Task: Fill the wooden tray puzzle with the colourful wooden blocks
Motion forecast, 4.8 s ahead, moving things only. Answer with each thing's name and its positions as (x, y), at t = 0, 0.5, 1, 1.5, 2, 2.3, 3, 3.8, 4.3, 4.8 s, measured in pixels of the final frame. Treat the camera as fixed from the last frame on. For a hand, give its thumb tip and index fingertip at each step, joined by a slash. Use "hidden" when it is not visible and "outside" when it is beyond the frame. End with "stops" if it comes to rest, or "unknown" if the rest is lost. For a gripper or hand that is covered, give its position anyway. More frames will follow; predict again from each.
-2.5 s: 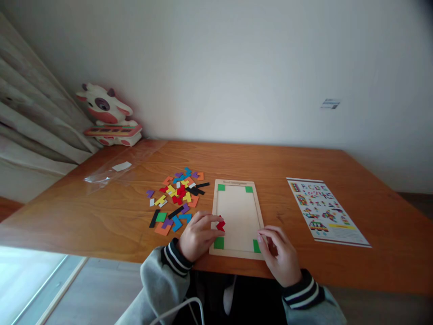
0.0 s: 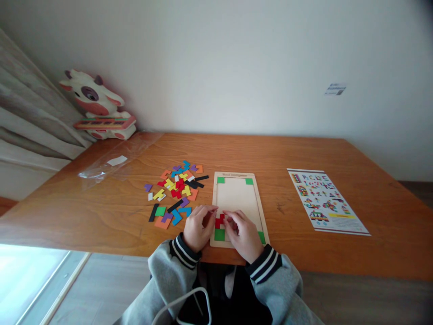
red Z-shaped wooden block: (176, 193) (176, 193) (176, 193) (177, 196) (177, 196) (175, 201) (175, 204) (177, 204) (173, 200) (174, 198)
left hand: (214, 213)/(218, 209) (183, 201)/(183, 195) (180, 197)/(177, 193) (183, 197)/(181, 191) (178, 199)/(182, 194) (179, 201)/(183, 196) (179, 208)/(172, 202) (180, 208)/(178, 201) (182, 207)/(176, 202) (177, 204)/(175, 197)

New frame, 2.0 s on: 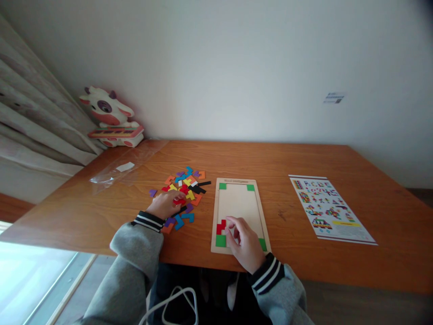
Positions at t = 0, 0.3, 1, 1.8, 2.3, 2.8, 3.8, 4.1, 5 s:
red Z-shaped wooden block: (180, 201) (178, 206) (178, 209) (180, 208) (176, 205) (177, 203) (217, 201) (219, 198) (222, 195)
left hand: (181, 204)/(185, 199) (182, 206)/(186, 202) (182, 213)/(175, 207) (183, 213)/(181, 206) (185, 212)/(179, 207) (180, 209)/(178, 202) (219, 202)/(216, 198) (219, 200)/(216, 198) (216, 198)/(219, 196)
right hand: (229, 230)/(225, 220) (229, 230)/(225, 220) (228, 230)/(225, 221) (229, 231)/(225, 221) (229, 231)/(225, 222) (228, 230)/(224, 222) (226, 215)/(224, 205) (222, 197)/(223, 199) (227, 200)/(223, 199)

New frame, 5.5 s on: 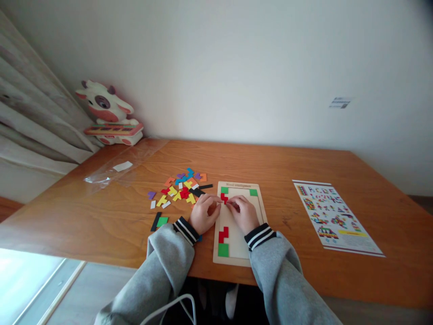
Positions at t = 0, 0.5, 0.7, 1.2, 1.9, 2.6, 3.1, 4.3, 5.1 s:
red Z-shaped wooden block: (185, 193) (185, 193) (185, 193) (183, 196) (180, 195) (180, 191) (200, 187) (256, 203) (255, 203)
left hand: (219, 205)/(223, 203) (174, 191)/(175, 188) (167, 194)/(166, 189) (169, 194)/(169, 191) stops
right hand: (228, 202)/(227, 204) (228, 204)/(228, 199) (227, 202)/(229, 197) (182, 204)/(179, 192) (180, 197)/(176, 192) (178, 193)/(177, 188) (199, 189)/(196, 188) (255, 206)/(252, 203) (255, 207)/(255, 198)

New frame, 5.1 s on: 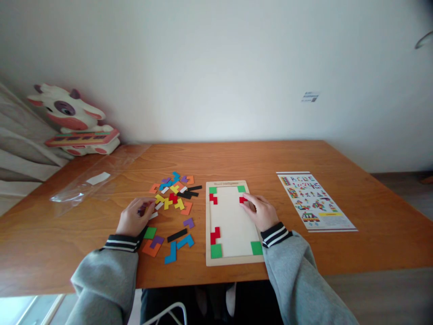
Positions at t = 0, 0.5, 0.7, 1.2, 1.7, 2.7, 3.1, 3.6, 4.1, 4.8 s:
red Z-shaped wooden block: (173, 198) (173, 198) (173, 198) (173, 198) (173, 198) (172, 197) (213, 219) (231, 226) (230, 227) (233, 223)
left hand: (154, 204)/(155, 201) (155, 204)/(155, 202) (155, 204)/(155, 201) (154, 204)/(155, 201) (159, 206)/(158, 199) (178, 198)/(176, 190) (218, 223)/(216, 216) (229, 228)/(230, 226) (219, 216)/(222, 212) (225, 224)/(229, 220)
right hand: (244, 203)/(243, 195) (245, 201)/(244, 194) (245, 200)/(246, 196) (244, 203)/(244, 204) (243, 205)/(241, 200) (249, 201)/(248, 195) (258, 212)/(256, 207) (245, 230)/(242, 225) (233, 231)/(230, 225) (235, 226)/(230, 221)

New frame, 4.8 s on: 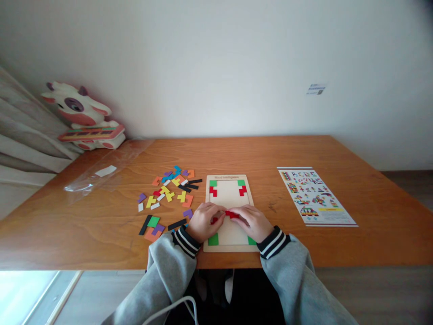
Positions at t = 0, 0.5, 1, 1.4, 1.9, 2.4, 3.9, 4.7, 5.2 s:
red Z-shaped wooden block: (231, 215) (233, 220) (234, 215) (235, 207) (249, 207) (256, 208) (246, 216) (249, 222) (250, 224)
left hand: (224, 215)/(228, 211) (226, 217)/(228, 214) (221, 218)/(228, 213) (217, 228)/(231, 220) (218, 230)/(231, 220) (225, 221)/(230, 215) (224, 219)/(230, 217) stops
right hand: (233, 218)/(228, 213) (231, 223)/(226, 217) (234, 217)/(227, 212) (240, 209)/(233, 207) (248, 207)/(245, 203) (252, 211)/(250, 206) (249, 216)/(247, 215) (249, 241)/(244, 226) (250, 240)/(246, 225)

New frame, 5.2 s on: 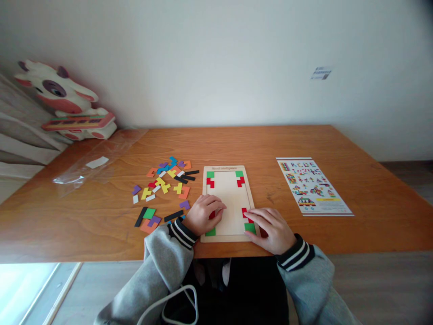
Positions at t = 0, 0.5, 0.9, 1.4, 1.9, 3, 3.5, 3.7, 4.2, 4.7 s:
orange U-shaped wooden block: (184, 193) (184, 193) (184, 193) (184, 193) (184, 193) (184, 193) (188, 195) (187, 194) (212, 204) (213, 205)
left hand: (222, 210)/(226, 209) (220, 208)/(225, 206) (195, 206)/(198, 197) (188, 207)/(190, 197) (189, 208)/(192, 203) (188, 205)/(189, 200) (187, 199)/(190, 192) (184, 198)/(190, 192) (206, 201)/(208, 200) (212, 209)/(215, 202)
right hand: (247, 230)/(243, 216) (248, 227)/(246, 213) (261, 208)/(258, 196) (251, 211)/(249, 195) (248, 214)/(248, 195) unknown

